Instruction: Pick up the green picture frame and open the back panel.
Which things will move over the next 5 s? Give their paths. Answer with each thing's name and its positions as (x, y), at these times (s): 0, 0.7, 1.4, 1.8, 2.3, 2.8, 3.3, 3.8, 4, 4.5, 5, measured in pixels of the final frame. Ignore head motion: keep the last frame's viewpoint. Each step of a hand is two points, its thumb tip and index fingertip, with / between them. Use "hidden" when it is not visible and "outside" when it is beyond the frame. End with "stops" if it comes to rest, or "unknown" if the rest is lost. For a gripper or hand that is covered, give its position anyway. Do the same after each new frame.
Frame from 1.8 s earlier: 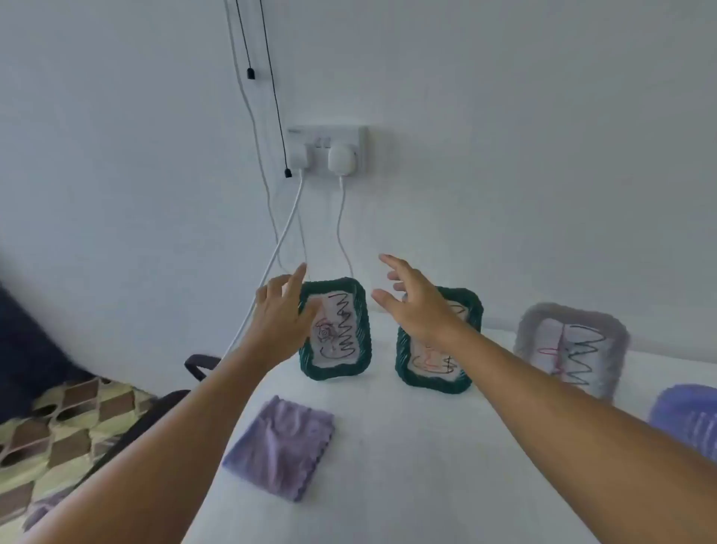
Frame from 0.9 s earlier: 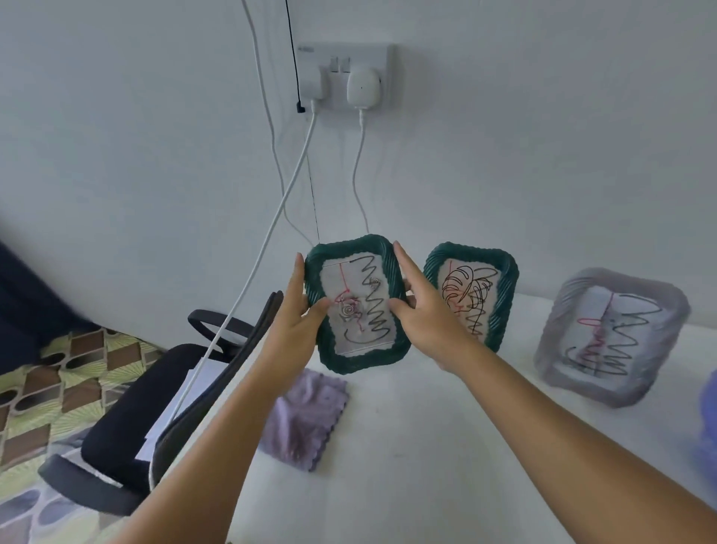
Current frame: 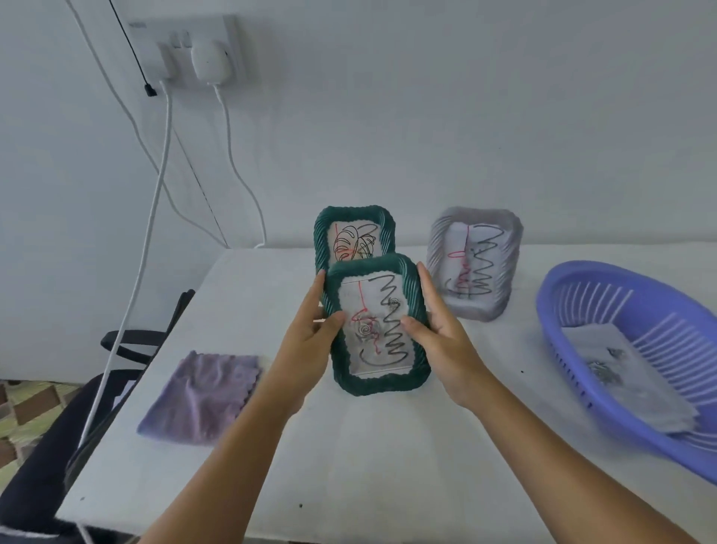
green picture frame: (375, 324) (360, 341) (374, 383) (374, 382) (374, 383) (371, 383) (372, 379) stops
brown cardboard back panel: hidden (380, 345) (374, 384) (371, 382) (371, 380) stops
left hand: (340, 310)/(325, 269) (332, 306)/(337, 289) (328, 344)/(331, 333) (341, 331)/(335, 324) (329, 332)/(330, 324) (326, 333)/(329, 325) (324, 338)/(313, 321) (330, 366)/(318, 344) (342, 419)/(334, 388) (349, 439)/(346, 413) (350, 438)/(348, 425)
right hand: (403, 318)/(415, 264) (378, 333)/(370, 294) (392, 353)/(407, 323) (395, 324)/(401, 329) (396, 325)/(404, 334) (398, 327)/(401, 333) (408, 334)/(411, 319) (404, 362)/(402, 347) (398, 409)/(403, 400) (400, 433)/(404, 408) (401, 432)/(402, 409)

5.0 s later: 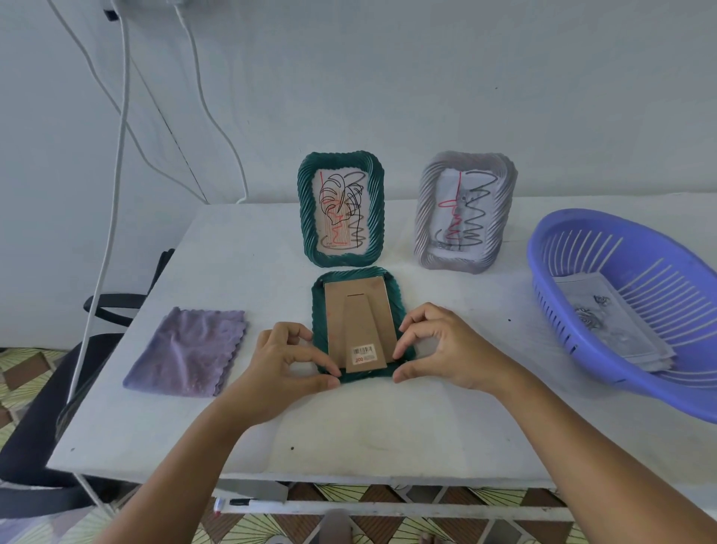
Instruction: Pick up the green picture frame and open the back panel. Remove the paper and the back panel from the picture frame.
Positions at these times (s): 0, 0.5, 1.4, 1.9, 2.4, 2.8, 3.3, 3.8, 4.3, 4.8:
green picture frame: (361, 325) (361, 325) (357, 325) (356, 325) (357, 326) (360, 328) (360, 328) (348, 327) (336, 328) (337, 328)
brown cardboard back panel: (361, 323) (361, 323) (351, 323) (349, 321) (353, 316) (355, 306) (362, 301) (405, 307) (427, 317) (424, 323)
left hand: (340, 386)/(338, 374) (340, 385)/(338, 373) (311, 298)/(309, 284) (311, 298)/(308, 283) (311, 293)/(305, 276) (328, 282)/(332, 266) (330, 278)/(332, 264) (302, 298)/(302, 284) (291, 307)/(293, 290) (290, 306)/(292, 288)
right hand: (390, 379)/(392, 357) (389, 378)/(391, 364) (334, 312)/(360, 291) (337, 308)/(364, 286) (339, 300)/(369, 277) (337, 289)/(371, 259) (364, 281)/(384, 248) (411, 287)/(437, 256) (435, 300)/(458, 271) (421, 299)/(432, 274)

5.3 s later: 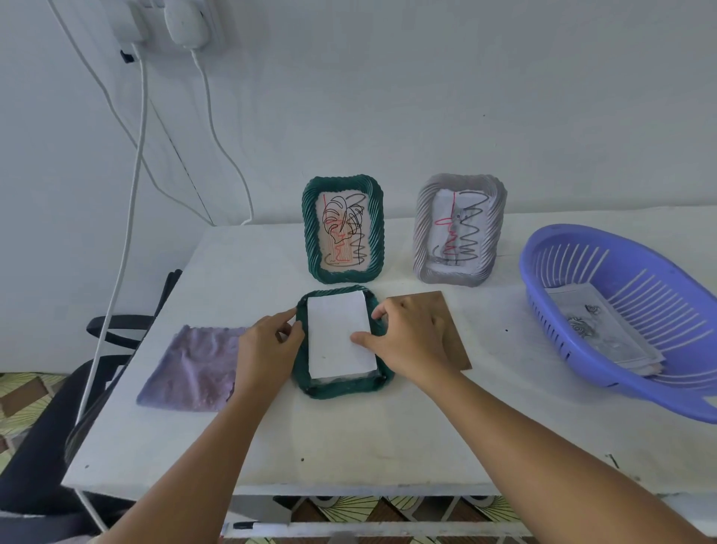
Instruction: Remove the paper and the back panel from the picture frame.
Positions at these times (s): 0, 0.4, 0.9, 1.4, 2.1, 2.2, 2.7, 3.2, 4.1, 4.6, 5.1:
white paper with a drawing: (341, 334) (341, 333) (376, 297) (438, 289) (530, 327) (533, 327) (534, 331) (522, 330) stops
white paper with a plant print: (603, 328) (603, 328) (603, 328) (603, 328) (603, 328) (603, 328) (603, 328) (596, 326) (597, 325) (615, 298) (550, 244)
left hand: (296, 321)/(298, 319) (301, 323)/(296, 305) (313, 301)/(307, 286) (408, 282)/(408, 285) (499, 314)/(495, 312) (503, 314)/(497, 309) (516, 313)/(501, 301) (546, 265)/(520, 247) (549, 270)/(530, 250) (551, 268)/(529, 249) (543, 212)/(532, 239)
right hand: (352, 328)/(374, 314) (357, 328)/(374, 316) (404, 288)/(404, 283) (468, 273)/(472, 260) (550, 276)/(568, 256) (548, 278)/(568, 256) (546, 282)/(561, 269) (597, 320)/(612, 299) (591, 330)/(618, 314) (647, 286)/(649, 303) (553, 251)/(551, 244)

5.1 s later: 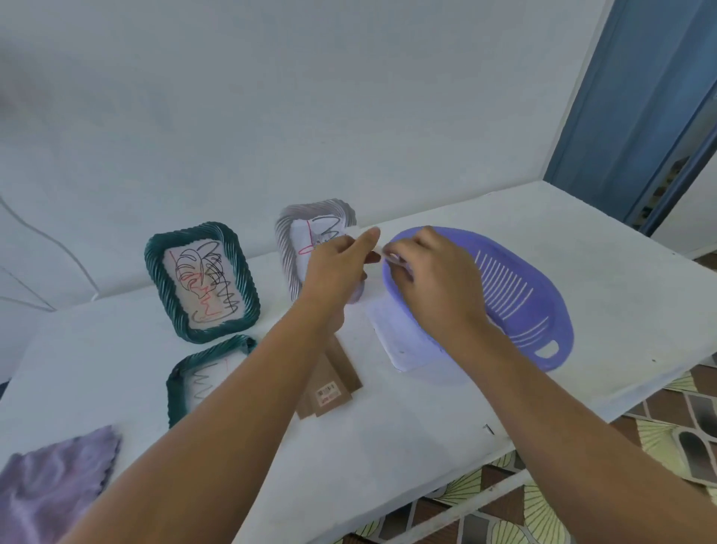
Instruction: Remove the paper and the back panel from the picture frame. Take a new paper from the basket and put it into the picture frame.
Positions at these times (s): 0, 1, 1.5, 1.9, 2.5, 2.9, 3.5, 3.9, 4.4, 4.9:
green picture frame: (211, 381) (211, 381) (211, 381) (211, 381) (211, 381) (220, 407) stops
brown cardboard back panel: (325, 376) (325, 376) (325, 376) (325, 376) (325, 376) (308, 370) (308, 356) (255, 339) (195, 378) (206, 401)
white paper with a plant print: (384, 257) (137, 417) (151, 425) (149, 429) (132, 434) (121, 458) (121, 458) (121, 458) (121, 458) hidden
left hand: (373, 229)/(374, 255) (191, 381)/(166, 369) (203, 392)/(177, 374) (203, 401)/(185, 384) (201, 400)/(186, 387) (168, 396)/(166, 381) (165, 394)/(165, 387) (201, 341)/(204, 326) (165, 378)/(165, 360) (176, 398)/(167, 381)
right hand: (393, 261)/(391, 255) (228, 367)/(232, 326) (237, 376)/(235, 333) (237, 378)/(236, 347) (235, 375)/(235, 348) (282, 348)/(292, 320) (291, 340)/(313, 312) (240, 316)/(266, 279) (222, 351)/(219, 321) (227, 381)/(217, 353)

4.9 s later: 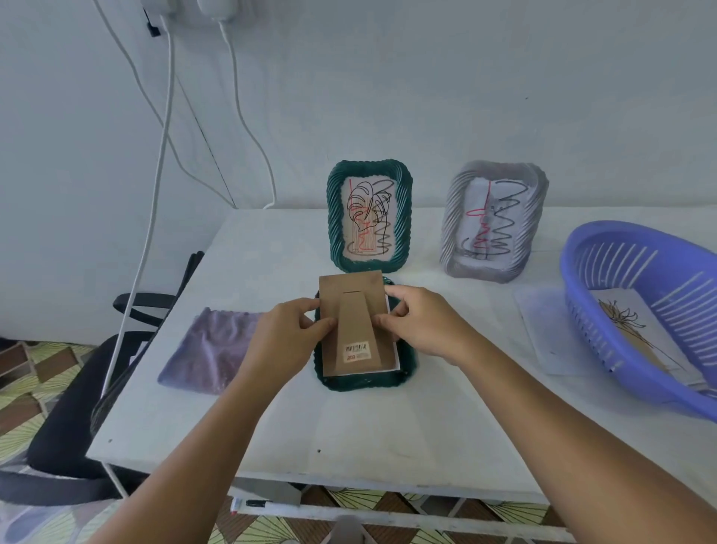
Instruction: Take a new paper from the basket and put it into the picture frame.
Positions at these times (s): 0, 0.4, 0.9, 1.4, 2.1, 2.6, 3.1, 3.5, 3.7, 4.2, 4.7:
left hand: (330, 311)/(322, 294) (337, 313)/(324, 298) (339, 322)/(328, 302) (341, 320)/(329, 302) (360, 328)/(333, 298) (356, 320)/(326, 288) (355, 321)/(325, 289) (357, 320)/(321, 293) (357, 320)/(328, 295) (356, 320)/(327, 296) (339, 374)/(331, 362)
right hand: (374, 313)/(368, 285) (378, 314)/(368, 292) (380, 322)/(385, 307) (378, 320)/(381, 297) (363, 333)/(380, 285) (361, 334)/(384, 280) (361, 333)/(393, 276) (362, 333)/(389, 276) (363, 332)/(389, 280) (365, 329)/(383, 276) (358, 345)/(359, 313)

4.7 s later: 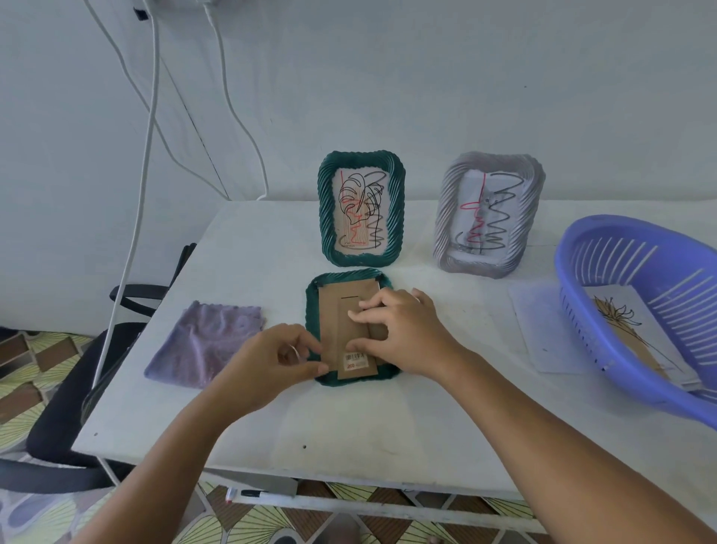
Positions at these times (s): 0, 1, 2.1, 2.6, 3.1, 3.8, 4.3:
green picture frame: (352, 326) (354, 327) (355, 327) (356, 327) (357, 327) (359, 316) (332, 297)
brown cardboard back panel: (351, 326) (353, 327) (354, 328) (355, 328) (356, 327) (358, 316) (322, 332)
left hand: (326, 369)/(319, 357) (328, 369)/(315, 375) (348, 330)/(340, 303) (349, 330)/(339, 303) (346, 322)/(327, 289) (343, 310)/(316, 291) (348, 252)/(348, 255)
right hand: (346, 340)/(349, 307) (345, 339)/(349, 309) (383, 371)/(361, 321) (382, 360)/(366, 330) (386, 317)/(376, 301) (398, 307)/(397, 276) (372, 274)/(377, 231)

